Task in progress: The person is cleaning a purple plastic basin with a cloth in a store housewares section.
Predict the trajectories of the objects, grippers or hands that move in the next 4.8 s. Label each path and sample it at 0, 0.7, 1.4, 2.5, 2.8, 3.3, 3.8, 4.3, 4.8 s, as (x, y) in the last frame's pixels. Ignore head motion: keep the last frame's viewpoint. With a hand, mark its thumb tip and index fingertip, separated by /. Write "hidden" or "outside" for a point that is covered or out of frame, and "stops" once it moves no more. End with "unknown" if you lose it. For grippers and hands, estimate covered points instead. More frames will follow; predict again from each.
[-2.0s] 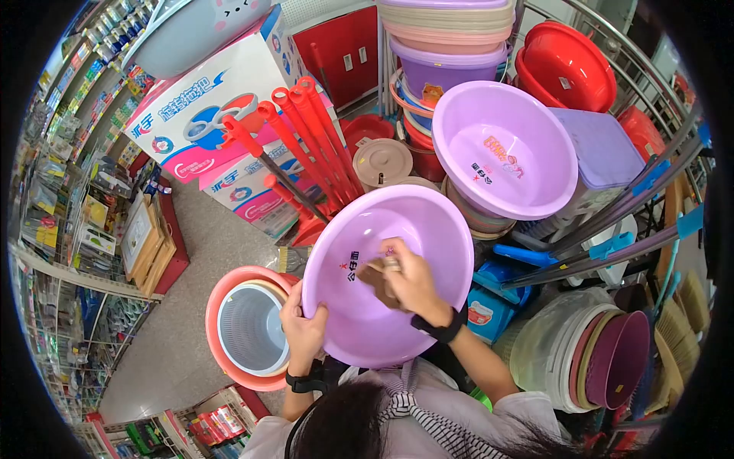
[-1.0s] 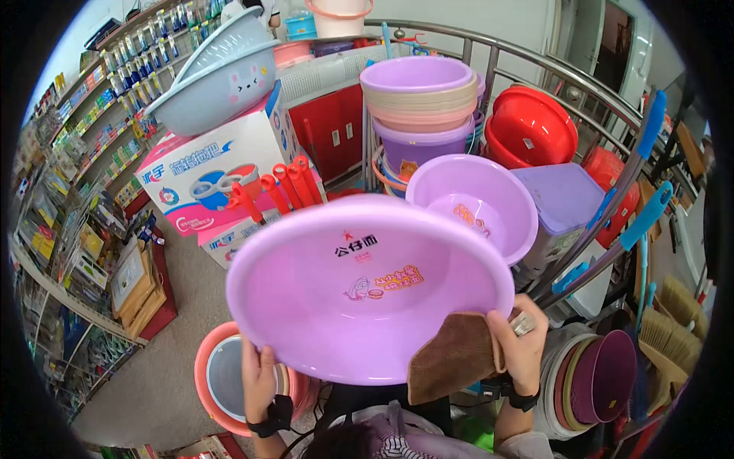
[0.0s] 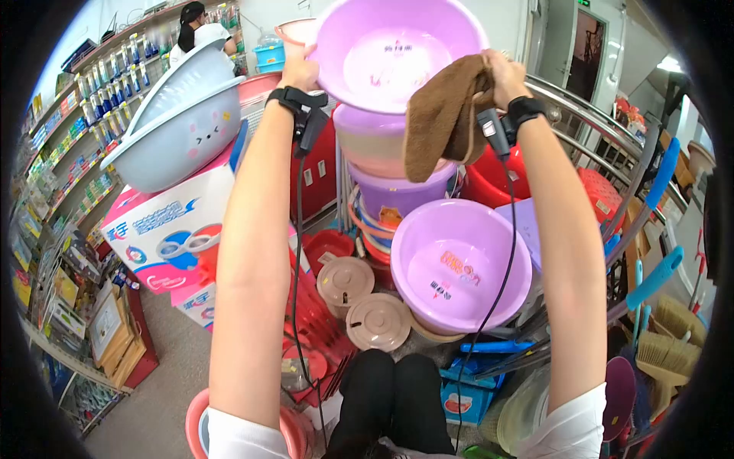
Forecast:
purple plastic basin: (399, 53) (391, 105) (394, 108) (393, 112) stops
brown cleaning cloth: (445, 115) (414, 152) (479, 191) (464, 183) (470, 155) (430, 408) (511, 380) (489, 380) (493, 382)
left hand: (319, 59)/(316, 46) (350, 121)/(351, 123) (359, 120)/(342, 108) (370, 124)/(357, 110) (457, 194)/(446, 145) (403, 400)/(424, 384) (399, 278)/(389, 262) (404, 271)/(400, 252) (418, 255)/(412, 237)
right hand: (482, 52)/(487, 60) (441, 106)/(447, 119) (455, 121)/(444, 107) (461, 113)/(454, 89) (506, 75)/(511, 55) (438, 412)/(444, 380) (510, 382)/(519, 357) (497, 370)/(500, 362) (501, 367)/(504, 363)

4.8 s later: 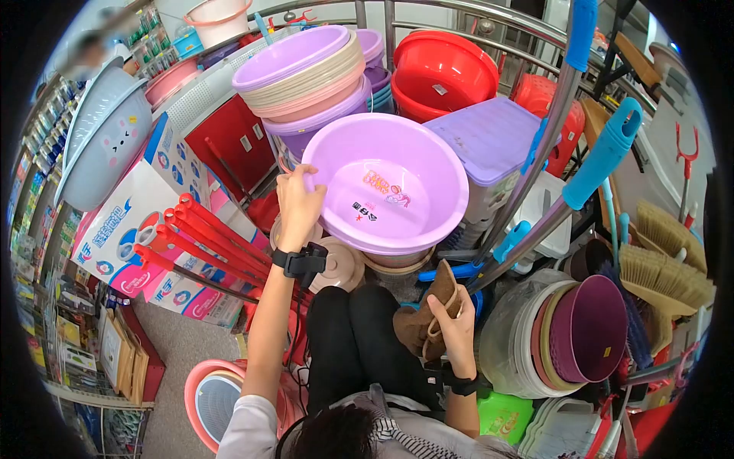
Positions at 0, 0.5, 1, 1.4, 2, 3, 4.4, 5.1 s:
purple plastic basin: (384, 184) (387, 186) (381, 158) (328, 198) (323, 318) (334, 355) (339, 345) (339, 329)
brown cleaning cloth: (427, 314) (406, 306) (399, 306) (410, 326) (434, 372) (247, 362) (325, 336) (325, 336)
left hand: (319, 187)/(310, 171) (315, 191)/(311, 170) (307, 177)/(291, 164) (211, 270)/(181, 274) (250, 366)/(222, 339) (276, 368)/(266, 348) (288, 363)/(264, 348) (280, 362)/(258, 341)
right hand: (432, 297)/(438, 291) (422, 262)/(422, 267) (416, 260)/(415, 251) (421, 290)/(424, 278) (433, 326)/(424, 322) (536, 421)/(552, 328) (405, 349)/(422, 323) (405, 343)/(418, 320)

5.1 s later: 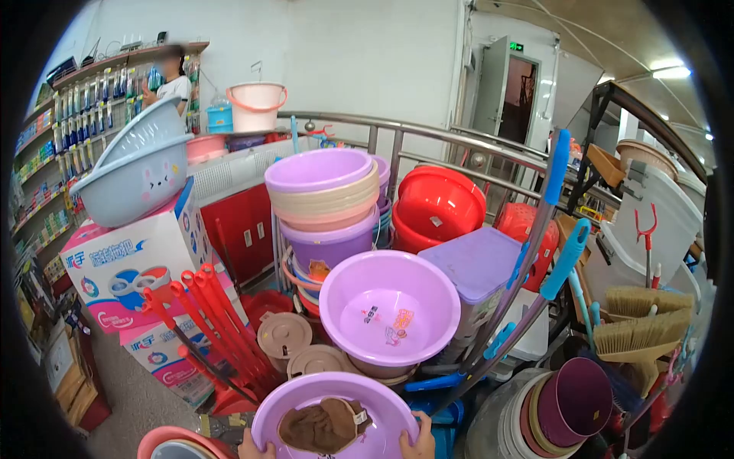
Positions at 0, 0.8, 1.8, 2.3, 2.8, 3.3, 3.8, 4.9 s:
purple plastic basin: (335, 425) (338, 434) (347, 442) (349, 441) stops
brown cleaning cloth: (322, 426) (322, 426) (324, 446) (339, 427) (338, 423) (327, 440) (349, 438) (342, 428)
left hand: (271, 447)/(249, 424) (279, 447)/(268, 433) (288, 451)/(276, 442) (290, 450)/(278, 438) (291, 451)/(280, 441) (288, 454)/(277, 447) (294, 452)/(285, 445) (292, 453)/(282, 444)
right hand: (403, 436)/(416, 415) (380, 449)/(388, 416) (311, 453)/(308, 437) (343, 426)/(348, 410) (349, 416)/(361, 404) (314, 451)/(310, 428) (346, 436)/(351, 418) (344, 424)/(352, 408)

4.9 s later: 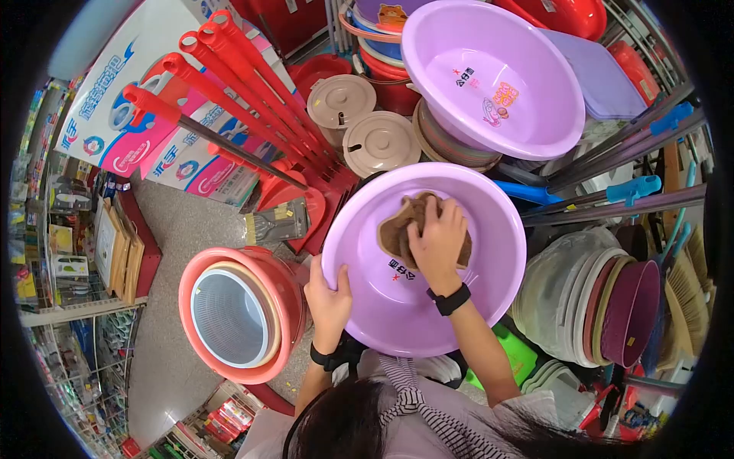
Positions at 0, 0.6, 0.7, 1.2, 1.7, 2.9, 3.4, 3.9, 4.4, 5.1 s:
brown cleaning cloth: (413, 231) (397, 261) (398, 260) (423, 226) (402, 280) (469, 271) (460, 275) (458, 250) (427, 254) (454, 281)
left hand: (344, 267)/(332, 254) (341, 270)/(328, 262) (343, 270)/(330, 262) (347, 267)/(335, 256) (342, 265)/(330, 254) (345, 265)/(332, 251) (343, 265)/(331, 254) (345, 265)/(334, 254) (350, 256)/(339, 244) (355, 258)/(345, 243)
right hand: (415, 223)/(430, 200) (375, 283)/(367, 268) (377, 278)/(369, 259) (433, 220)/(451, 197) (407, 268)/(410, 241) (516, 288)/(517, 261) (422, 291)/(427, 278) (422, 245)/(450, 215) (380, 282)/(372, 237) (439, 292)/(441, 294)

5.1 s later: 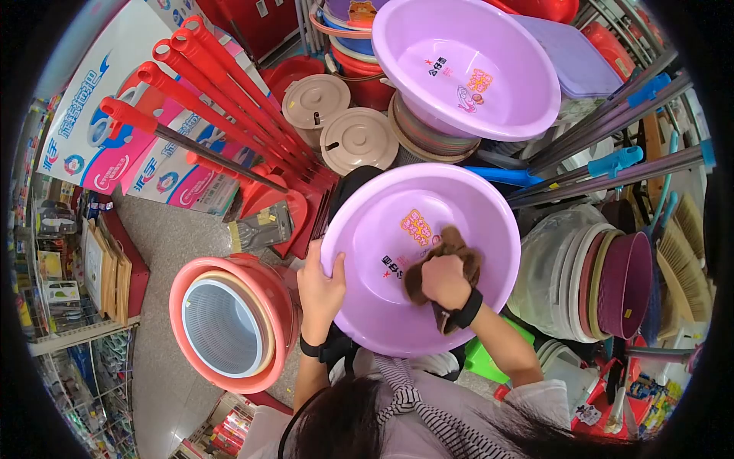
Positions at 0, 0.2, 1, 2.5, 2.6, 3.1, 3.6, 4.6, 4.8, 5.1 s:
purple plastic basin: (420, 259) (419, 264) (419, 264) (427, 262) (424, 263) (423, 266) (423, 279) (393, 287) (389, 287) (395, 281)
brown cleaning cloth: (443, 270) (431, 282) (409, 249) (415, 215) (394, 217) (419, 224) (453, 255) (415, 255) (430, 273) (437, 268)
left hand: (340, 254)/(329, 241) (339, 256)/(328, 242) (339, 259)/(328, 247) (346, 261)/(336, 242) (343, 262)/(333, 245) (343, 266)/(333, 252) (350, 273)/(340, 259) (312, 285)/(301, 277) (306, 286)/(297, 280) (313, 283)/(301, 276)
right hand: (429, 282)/(431, 283) (401, 305)/(407, 306) (414, 234)/(418, 248) (403, 220)/(405, 186) (364, 243)/(354, 209) (434, 206)/(430, 170) (497, 232)/(505, 214) (448, 236)/(451, 204) (476, 256)/(486, 238) (482, 242)/(489, 236)

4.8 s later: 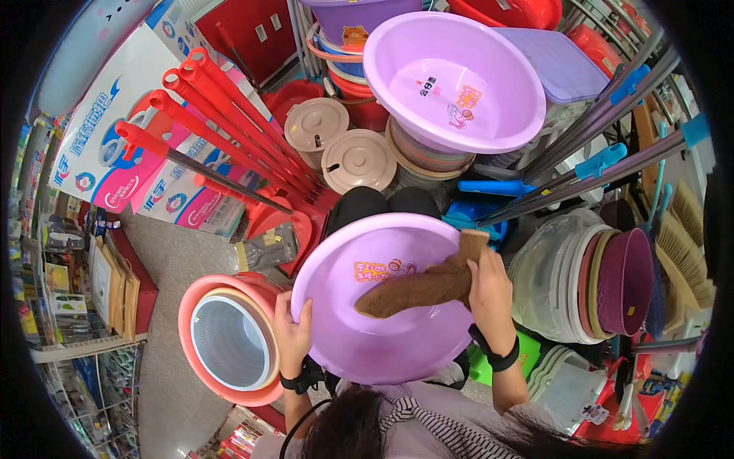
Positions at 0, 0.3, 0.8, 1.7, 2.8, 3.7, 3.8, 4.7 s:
purple plastic basin: (389, 298) (394, 292) (413, 283) (421, 290) (432, 296) (421, 297) (422, 297) (431, 292)
brown cleaning cloth: (427, 283) (433, 278) (439, 257) (406, 246) (427, 238) (448, 265) (455, 268) (437, 252)
left hand: (310, 300)/(302, 294) (317, 296)/(306, 290) (336, 302)/(324, 299) (346, 292)/(333, 287) (368, 290)/(354, 278) (353, 296)/(339, 289) (352, 297)/(339, 290) (358, 343)/(355, 298)
right hand: (470, 265)/(479, 247) (475, 251)/(482, 245) (469, 218)/(473, 195) (411, 241)/(395, 211) (432, 237)/(433, 206) (481, 243)/(489, 220) (490, 250)/(502, 231) (471, 232)/(461, 199)

